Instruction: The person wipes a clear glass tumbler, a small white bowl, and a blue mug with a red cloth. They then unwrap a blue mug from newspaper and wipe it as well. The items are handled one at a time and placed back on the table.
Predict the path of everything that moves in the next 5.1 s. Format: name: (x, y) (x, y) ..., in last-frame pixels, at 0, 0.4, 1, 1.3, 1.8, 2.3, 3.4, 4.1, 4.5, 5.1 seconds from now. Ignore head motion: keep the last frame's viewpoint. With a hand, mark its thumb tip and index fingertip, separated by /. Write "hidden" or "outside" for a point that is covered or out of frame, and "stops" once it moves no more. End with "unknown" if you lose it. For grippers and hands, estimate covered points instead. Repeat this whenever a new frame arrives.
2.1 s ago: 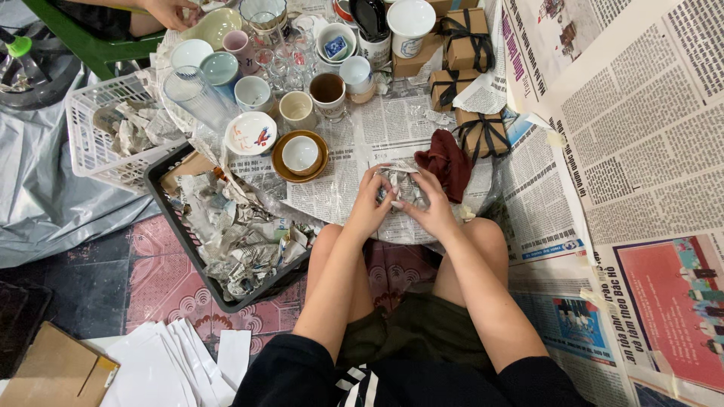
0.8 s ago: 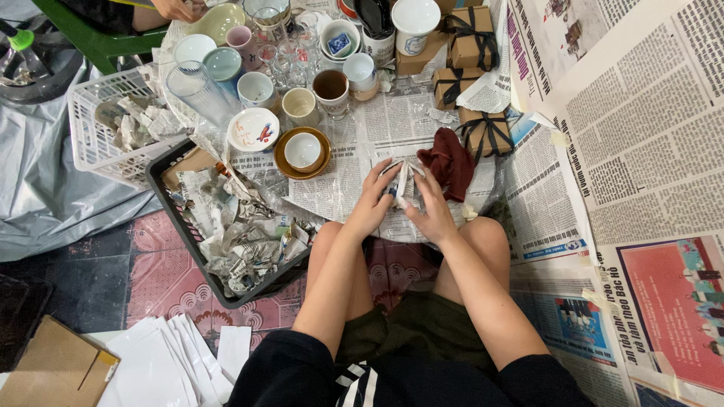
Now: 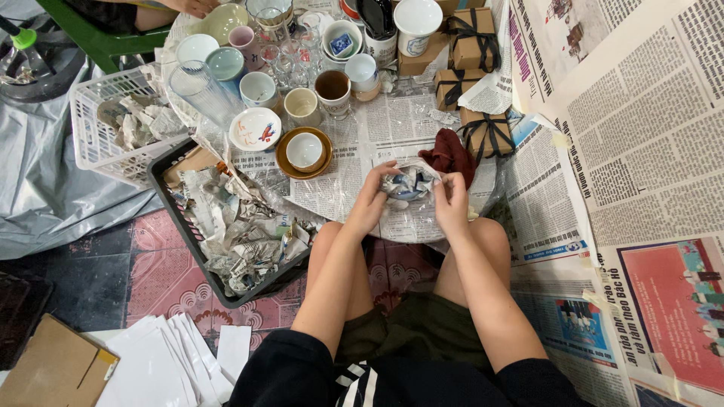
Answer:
crumpled newspaper wrapping: (409, 181) (400, 175) (409, 177) (413, 170) (410, 180) (383, 174) (348, 153) (397, 172) (396, 198) (382, 182)
left hand: (383, 197)/(396, 170) (392, 188)/(376, 160) (386, 193)/(393, 168) (393, 185)/(392, 170) (384, 182)/(382, 170) (369, 172)/(359, 166) (330, 170)/(340, 160) (373, 176)/(367, 165) (385, 181)/(373, 170) (340, 175)/(369, 162)
right hand: (436, 179)/(440, 182) (414, 199)/(411, 193) (426, 187)/(428, 175) (405, 192)/(425, 171) (434, 188)/(438, 192) (432, 191)/(429, 196) (422, 191)/(418, 187) (420, 194)/(446, 156) (399, 214)/(413, 177) (421, 199)/(415, 181)

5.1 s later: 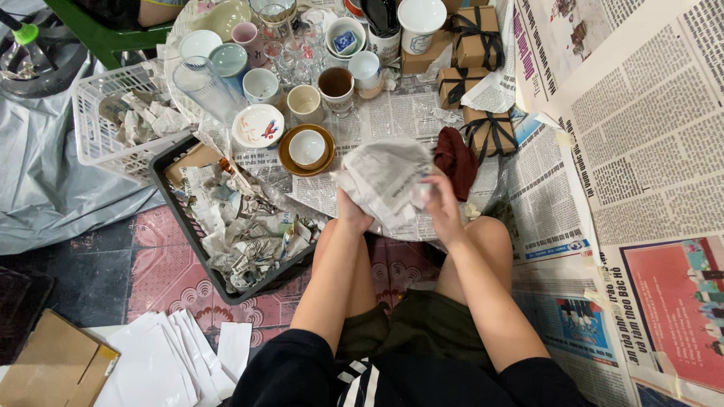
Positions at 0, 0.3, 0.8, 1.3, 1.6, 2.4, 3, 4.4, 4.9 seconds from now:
crumpled newspaper wrapping: (385, 181) (414, 176) (402, 169) (397, 180) (398, 187) (429, 182) (427, 173) (391, 190) (416, 174)
left hand: (342, 173)/(371, 160) (367, 166)/(387, 162) (369, 171)/(384, 170) (383, 185)/(386, 169) (382, 189)/(382, 160) (394, 184)/(405, 177) (409, 185)/(411, 179) (380, 173)/(385, 162) (402, 185)/(409, 171)
right hand: (424, 198)/(418, 180) (438, 189)/(466, 162) (406, 208)/(403, 200) (402, 223)/(405, 201) (412, 209)/(410, 200) (444, 179)/(458, 157) (448, 184)/(437, 177) (407, 224)/(414, 184) (420, 181)/(420, 167)

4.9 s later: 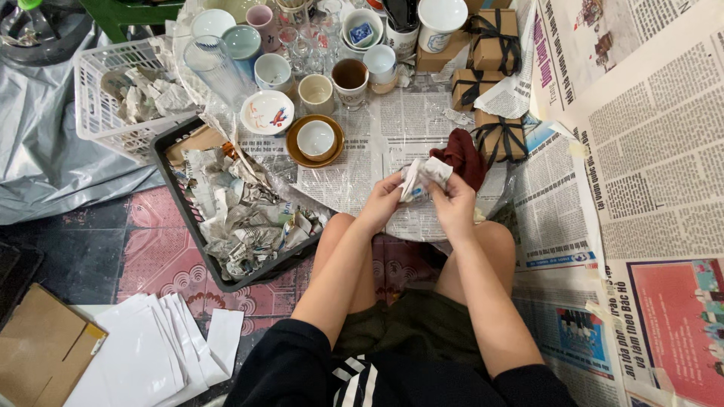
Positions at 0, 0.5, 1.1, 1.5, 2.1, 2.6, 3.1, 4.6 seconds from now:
crumpled newspaper wrapping: (423, 175) (419, 173) (304, 206) (251, 237) (251, 239) (254, 240) (249, 243) (247, 259)
dark red cloth: (463, 156) (463, 156) (463, 156) (463, 156) (463, 156) (463, 156) (463, 156) (478, 170)
left hand: (408, 185)/(416, 172) (411, 175)/(415, 169) (318, 206)/(312, 209) (258, 240)/(249, 235) (281, 242)/(270, 238) (279, 248)/(271, 247) (292, 266)/(277, 256) (418, 207)/(398, 161)
right hand: (428, 182)/(429, 169) (418, 181)/(428, 166) (338, 199)/(341, 180) (291, 223)/(288, 213) (274, 255)/(269, 243) (289, 251)/(278, 237) (274, 268)/(267, 249) (518, 175)/(519, 169)

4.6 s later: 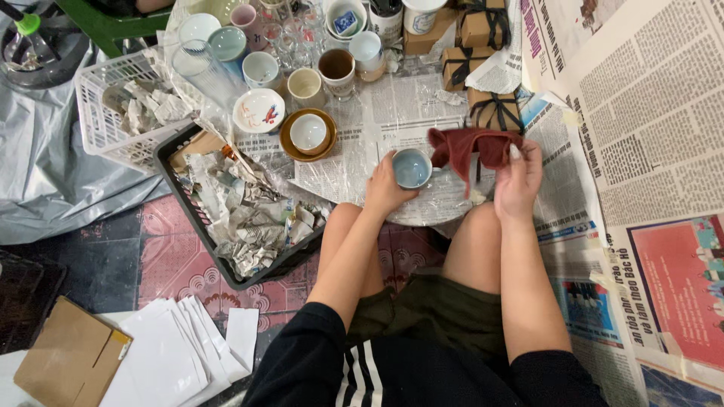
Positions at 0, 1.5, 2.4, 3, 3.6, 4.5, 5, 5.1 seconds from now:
blue ceramic mug: (411, 170) (402, 160) (410, 176) (409, 171) (392, 152) (407, 171) (394, 166) (401, 164)
dark red cloth: (473, 149) (425, 162) (403, 157) (417, 150) (450, 129) (401, 137) (415, 158) (423, 162)
left hand: (418, 193)/(394, 148) (422, 180)/(400, 141) (432, 196)/(398, 144) (425, 195)/(393, 148) (413, 174)/(369, 139) (426, 195)/(404, 154) (420, 185)/(386, 144) (422, 191)/(391, 149)
right hand: (515, 150)/(515, 145) (416, 177)/(434, 162) (405, 157)/(395, 143) (426, 157)/(425, 137) (471, 127)/(475, 112) (426, 136)/(410, 152) (418, 139)/(402, 147) (423, 137)/(407, 145)

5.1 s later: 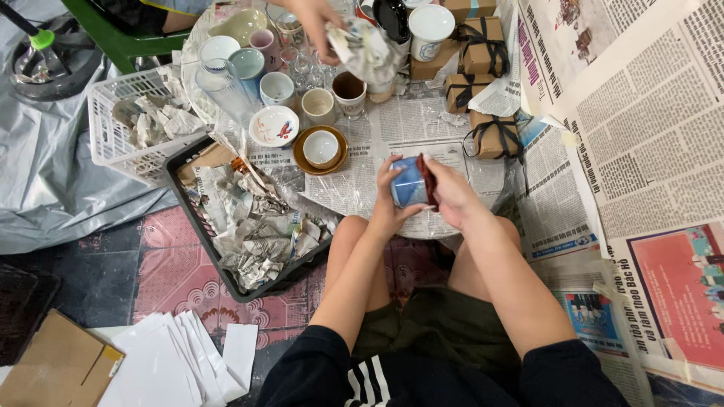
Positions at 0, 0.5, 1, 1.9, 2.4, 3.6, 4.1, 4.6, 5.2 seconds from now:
blue ceramic mug: (409, 182) (407, 210) (406, 278) (423, 251) (429, 250) (450, 263) (424, 231) (454, 263) (436, 260)
dark red cloth: (428, 181) (428, 198) (400, 261) (440, 265) (479, 220) (505, 249) (457, 293) (469, 210) (410, 300)
left hand: (427, 208)/(397, 168) (388, 191)/(404, 182) (388, 224)/(412, 215) (409, 229)/(420, 214) (384, 230)/(417, 215) (399, 207)/(432, 212) (390, 234)/(404, 206) (412, 247)/(426, 233) (414, 235)/(412, 246)
right hand: (428, 157)/(411, 165) (443, 195)/(435, 199) (419, 280)/(410, 256) (421, 280)/(414, 249) (460, 253)/(449, 241) (479, 290)/(525, 243) (436, 316)/(438, 272) (507, 249)/(467, 221) (484, 244)/(453, 222)

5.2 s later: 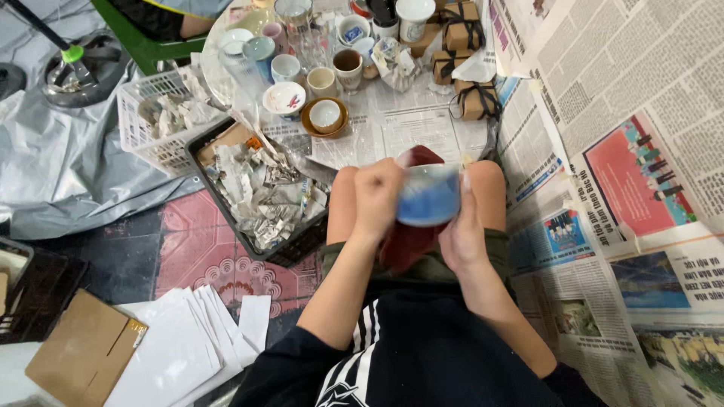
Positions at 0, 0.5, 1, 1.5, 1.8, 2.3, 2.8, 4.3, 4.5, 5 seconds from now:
blue ceramic mug: (428, 196) (432, 173) (431, 183) (431, 193) (430, 198) (405, 178) (414, 186) (423, 177) (429, 171) (406, 182)
dark red cloth: (408, 240) (484, 159) (410, 184) (419, 175) (417, 155) (485, 186) (433, 172) (464, 160) (464, 169) (445, 187)
left hand: (406, 164)/(406, 179) (408, 167)/(428, 183) (409, 169)/(419, 171) (391, 162)/(414, 152) (415, 183)/(417, 205) (374, 173)/(396, 184) (410, 161)/(405, 187) (397, 135)/(409, 152) (399, 154)/(411, 149) (403, 180)/(389, 157)
right hand: (469, 182)/(443, 168) (459, 198)/(476, 173) (437, 168)/(428, 148) (419, 226)/(418, 182) (444, 159)/(436, 170) (452, 197)/(458, 162) (421, 183)/(421, 152) (431, 178)/(457, 138) (423, 185)/(468, 152) (444, 202)/(441, 171)

